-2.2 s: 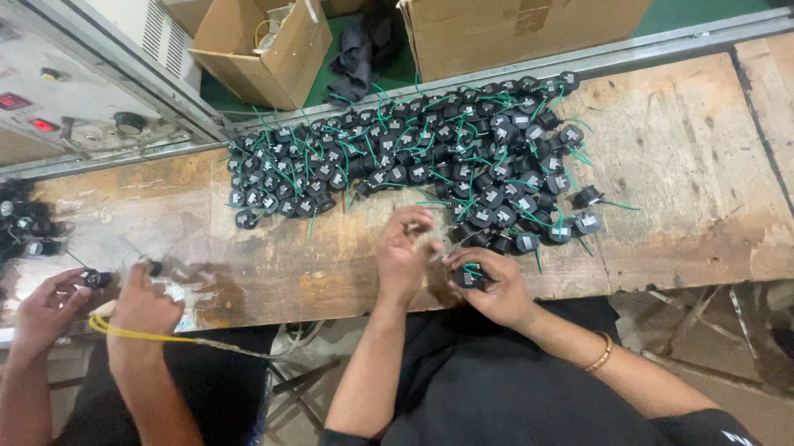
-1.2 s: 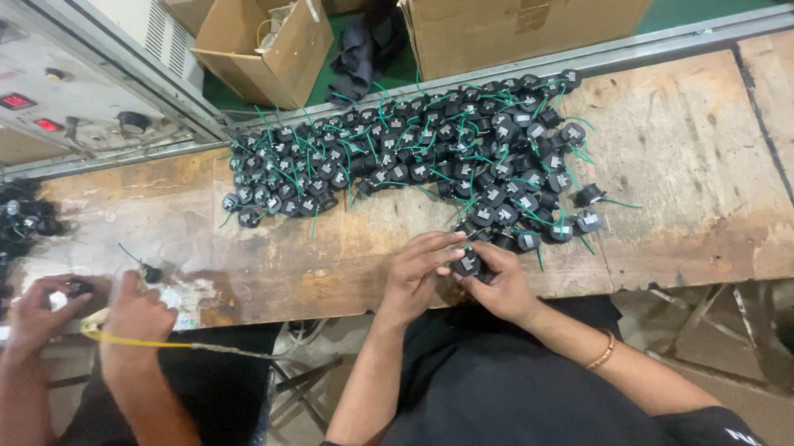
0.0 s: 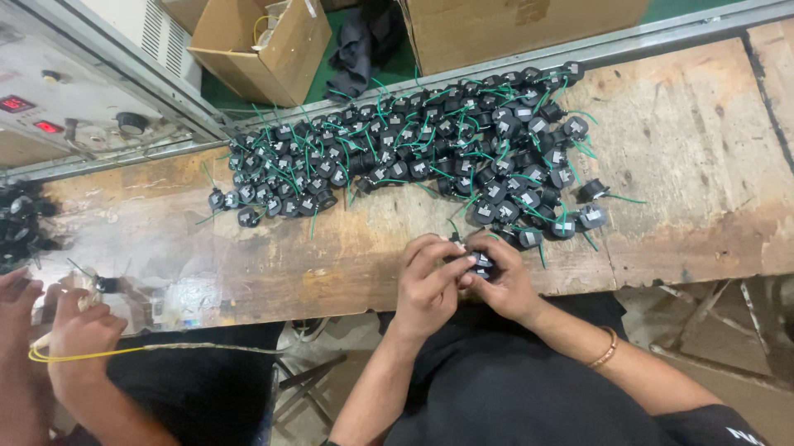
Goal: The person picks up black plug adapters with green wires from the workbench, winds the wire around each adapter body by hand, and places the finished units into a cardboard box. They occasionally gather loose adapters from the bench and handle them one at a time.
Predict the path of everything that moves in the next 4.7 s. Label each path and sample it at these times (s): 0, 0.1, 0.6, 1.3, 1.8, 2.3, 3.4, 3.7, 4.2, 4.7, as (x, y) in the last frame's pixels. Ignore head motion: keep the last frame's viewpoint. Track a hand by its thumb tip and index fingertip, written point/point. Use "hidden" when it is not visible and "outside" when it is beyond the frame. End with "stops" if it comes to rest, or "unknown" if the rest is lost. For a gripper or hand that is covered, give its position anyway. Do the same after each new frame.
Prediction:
black adapter with green wire: hidden hidden hidden hidden (482, 260) (477, 257) (513, 260) (491, 273) hidden hidden
black adapter with green wire: (455, 245) (458, 249) (461, 296) (477, 280) (505, 266) (501, 268) (550, 267) (525, 269) (501, 256) (502, 259)
black adapter with green wire: hidden hidden hidden (446, 187) (434, 185) (446, 263) (528, 251) (499, 263) (469, 240) (473, 243)
black adapter with green wire: hidden hidden hidden hidden hidden hidden hidden (421, 240) (464, 269) (466, 269)
left hand: (452, 269)/(468, 260) (455, 271)/(465, 266) (461, 276)/(470, 264) (453, 233)/(448, 227) (424, 207)/(434, 192) (439, 237)/(438, 221) (465, 273)/(487, 236) (424, 241)/(427, 232) (462, 251)/(457, 238) (459, 279)/(453, 268)
right hand: (460, 282)/(468, 250) (457, 282)/(466, 252) (463, 313)/(454, 276) (472, 304)/(461, 273) (481, 282)/(472, 256) (482, 282)/(470, 237) (539, 270)/(524, 238) (511, 278)/(490, 250) (485, 266)/(471, 228) (485, 276)/(471, 230)

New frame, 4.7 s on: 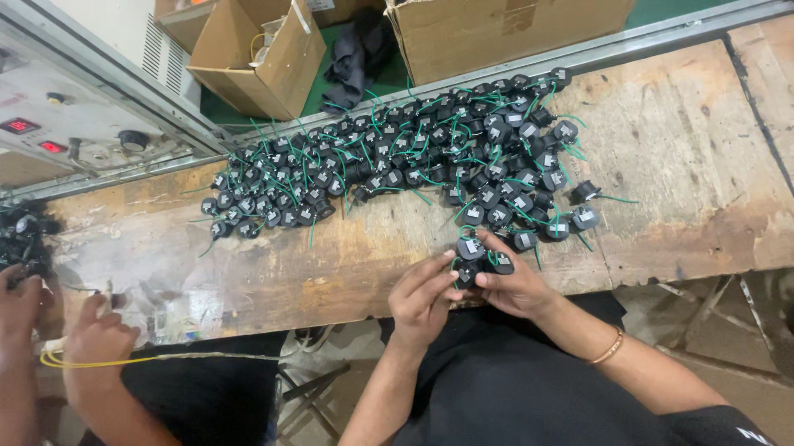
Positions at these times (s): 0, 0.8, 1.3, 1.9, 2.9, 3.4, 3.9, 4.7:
black adapter with green wire: (470, 248) (479, 242) (480, 242) (490, 248) hidden hidden hidden hidden
black adapter with green wire: hidden (450, 193) (456, 222) (464, 258) hidden hidden hidden hidden
black adapter with green wire: hidden hidden hidden hidden hidden hidden outside (462, 272)
left hand: (457, 283)/(450, 273) (448, 202)/(447, 195) (466, 250)/(468, 246) (458, 275)/(443, 267) (416, 256)/(411, 252) (417, 260)/(414, 257) (414, 256)/(407, 247) (441, 252)/(446, 239)
right hand: (483, 280)/(469, 235) (501, 264)/(474, 226) (485, 275)/(478, 224) (488, 284)/(480, 235) outside unknown

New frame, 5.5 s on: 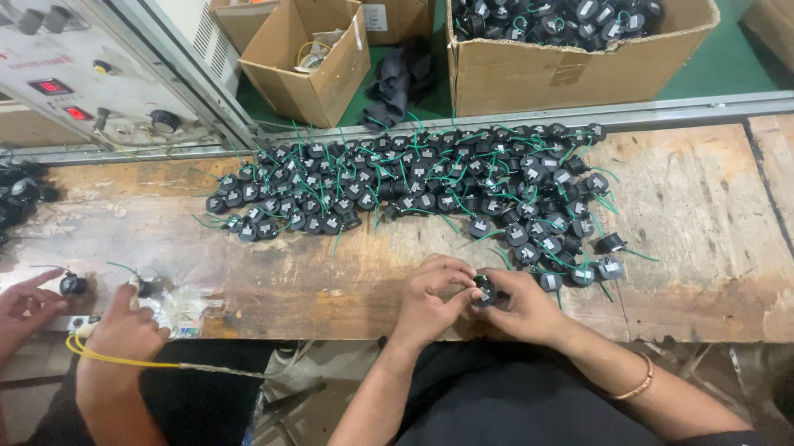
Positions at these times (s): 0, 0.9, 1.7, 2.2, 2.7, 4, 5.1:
black adapter with green wire: (484, 290) (488, 12) hidden hidden hidden hidden hidden
black adapter with green wire: hidden hidden hidden (494, 271) (504, 288) (432, 272) (432, 272)
left hand: (477, 292)/(468, 285) (432, 256)/(421, 246) (443, 249)/(432, 239) (447, 263)/(450, 241) (493, 282)/(488, 274) (410, 247)/(380, 230) (378, 263)/(381, 255)
right hand: (479, 311)/(474, 288) outside unknown

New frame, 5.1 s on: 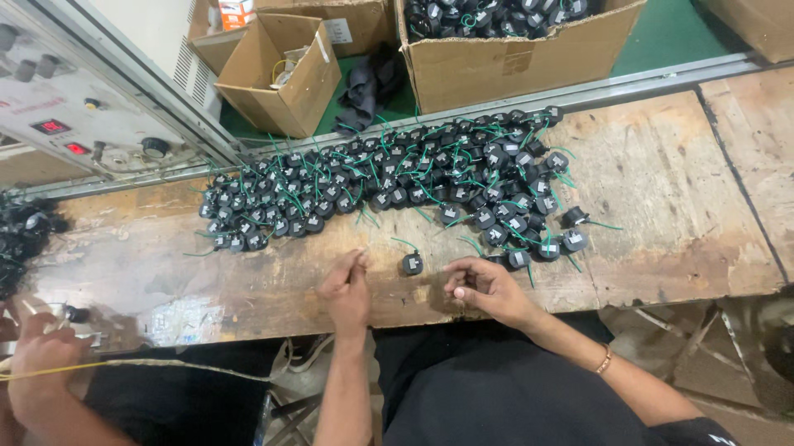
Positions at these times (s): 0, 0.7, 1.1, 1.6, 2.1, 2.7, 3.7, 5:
black adapter with green wire: (412, 264) (412, 264) (406, 264) (442, 271) (456, 297) (464, 293) hidden hidden
black adapter with green wire: hidden (453, 304) (465, 294) (467, 291) hidden hidden hidden hidden
black adapter with green wire: hidden hidden hidden hidden hidden (357, 202) (473, 291) hidden
dark grey cloth: (367, 92) (367, 92) (367, 92) (367, 92) (367, 92) (367, 92) (367, 92) (350, 89)
left hand: (365, 260)/(367, 253) (451, 294)/(434, 287) (415, 255)/(404, 246) (459, 274)/(446, 248) (460, 288)/(444, 281) (366, 215)/(361, 204) (442, 281)/(429, 270) (360, 229)/(340, 216)
right hand: (456, 297)/(445, 272) (447, 315)/(453, 304) (452, 303)/(445, 278) (455, 306)/(451, 273) (447, 312)/(448, 289) (452, 303)/(440, 281) (450, 310)/(457, 290) (346, 86)/(341, 71)

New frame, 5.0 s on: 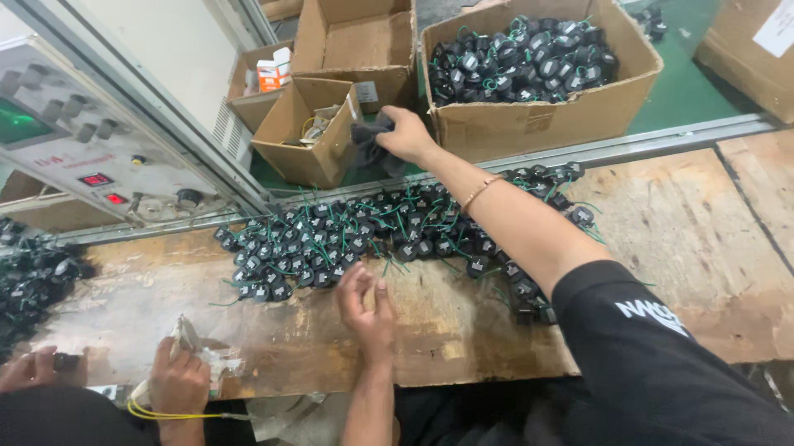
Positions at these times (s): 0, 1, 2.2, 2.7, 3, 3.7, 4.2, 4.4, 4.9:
dark grey cloth: (376, 144) (415, 208) (452, 156) (371, 122) (390, 142) stops
black adapter with green wire: hidden hidden hidden hidden hidden (411, 275) (494, 334) (489, 327) (481, 342)
left hand: (383, 278)/(363, 265) (432, 231)/(421, 219) (478, 260)/(469, 212) (385, 137)/(368, 105) (383, 211)/(370, 197) (415, 279)/(410, 271) (491, 318)/(495, 309) (479, 330)/(481, 324) (472, 331)/(468, 326)
right hand: (372, 141)/(368, 128) (419, 268)/(392, 265) (472, 184)/(460, 168) (467, 369)/(452, 349) (473, 370)/(464, 359) (473, 357)/(461, 343) (480, 348)/(472, 317) (480, 346)/(476, 317) (473, 357)/(474, 327)

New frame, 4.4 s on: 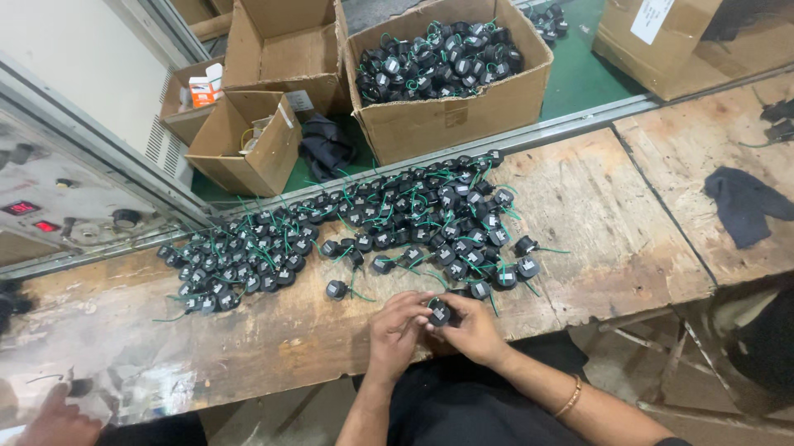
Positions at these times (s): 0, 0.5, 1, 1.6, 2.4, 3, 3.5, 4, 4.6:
black adapter with green wire: (438, 312) (432, 327) (436, 338) (439, 318) (443, 316) (446, 315) hidden hidden (445, 316)
black adapter with green wire: (336, 289) (336, 289) (343, 297) (385, 320) (451, 325) hidden hidden hidden hidden
black adapter with green wire: (354, 260) (354, 260) (354, 260) (354, 260) (354, 260) (414, 322) (428, 342) (433, 334) (464, 328)
black adapter with green wire: (382, 264) (382, 264) (382, 264) (382, 264) (382, 264) (382, 264) (382, 264) (382, 264) (389, 297)
left hand: (427, 316)/(426, 309) (422, 318)/(418, 314) (351, 288)/(343, 283) (371, 311)/(376, 302) (375, 284)/(368, 287) (410, 308)/(405, 299) (424, 326)/(422, 323) (427, 321)/(420, 306) (413, 331)/(403, 312)
right hand: (433, 332)/(428, 305) (426, 343)/(425, 314) (423, 346)/(416, 325) (431, 342)/(424, 297) (434, 340)/(433, 315) (438, 343)/(435, 298) (433, 358)/(426, 328) (435, 351)/(431, 323) (437, 347)/(432, 309)

